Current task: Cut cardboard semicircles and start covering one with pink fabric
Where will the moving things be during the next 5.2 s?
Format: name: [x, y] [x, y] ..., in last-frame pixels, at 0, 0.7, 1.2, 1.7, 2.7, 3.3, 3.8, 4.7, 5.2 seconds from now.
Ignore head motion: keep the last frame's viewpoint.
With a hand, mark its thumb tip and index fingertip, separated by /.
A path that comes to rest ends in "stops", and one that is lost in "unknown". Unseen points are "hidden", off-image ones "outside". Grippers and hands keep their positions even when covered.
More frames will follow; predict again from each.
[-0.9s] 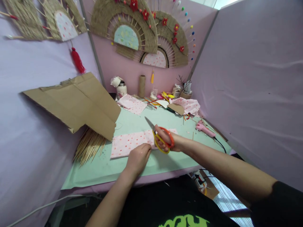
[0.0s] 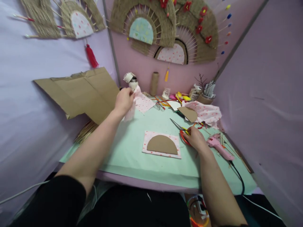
cardboard semicircle: [162, 145] [162, 145] [162, 145] [163, 145] [153, 119] [153, 123] [152, 121] [167, 121] [167, 120]
pink dotted fabric rectangle: [161, 146] [162, 147] [161, 146] [162, 145] [155, 125] [155, 125] [151, 126] [148, 120] [155, 127]
pink dotted fabric offcut: [132, 103] [140, 97] stops
left hand: [133, 95]/[133, 95] [161, 144]/[159, 131] [161, 147]/[160, 135] [161, 144]/[161, 132] [153, 120]/[153, 117] [153, 126]/[153, 116] [151, 121]/[152, 116] [138, 112]/[149, 111] [141, 114]/[155, 117]
right hand: [183, 133]/[186, 131] [168, 146]/[168, 134] [167, 147]/[167, 136] [168, 142]/[168, 135] [157, 116]/[156, 114] [160, 119]/[164, 107] [159, 120]/[166, 110] [168, 112]/[172, 112] [165, 115]/[163, 119]

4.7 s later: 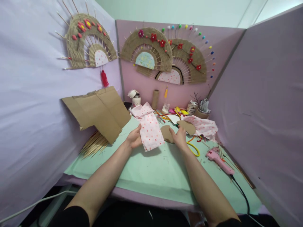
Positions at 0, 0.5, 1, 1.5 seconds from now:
pink dotted fabric rectangle: [151, 132] [157, 139] [158, 141] [154, 136]
left hand: [142, 124]/[151, 124] [145, 127]/[157, 130] [153, 133]/[160, 133] [147, 128]/[155, 128]
right hand: [169, 126]/[172, 125] [166, 128]/[165, 132] [165, 129]/[163, 132] [161, 131]/[163, 136]

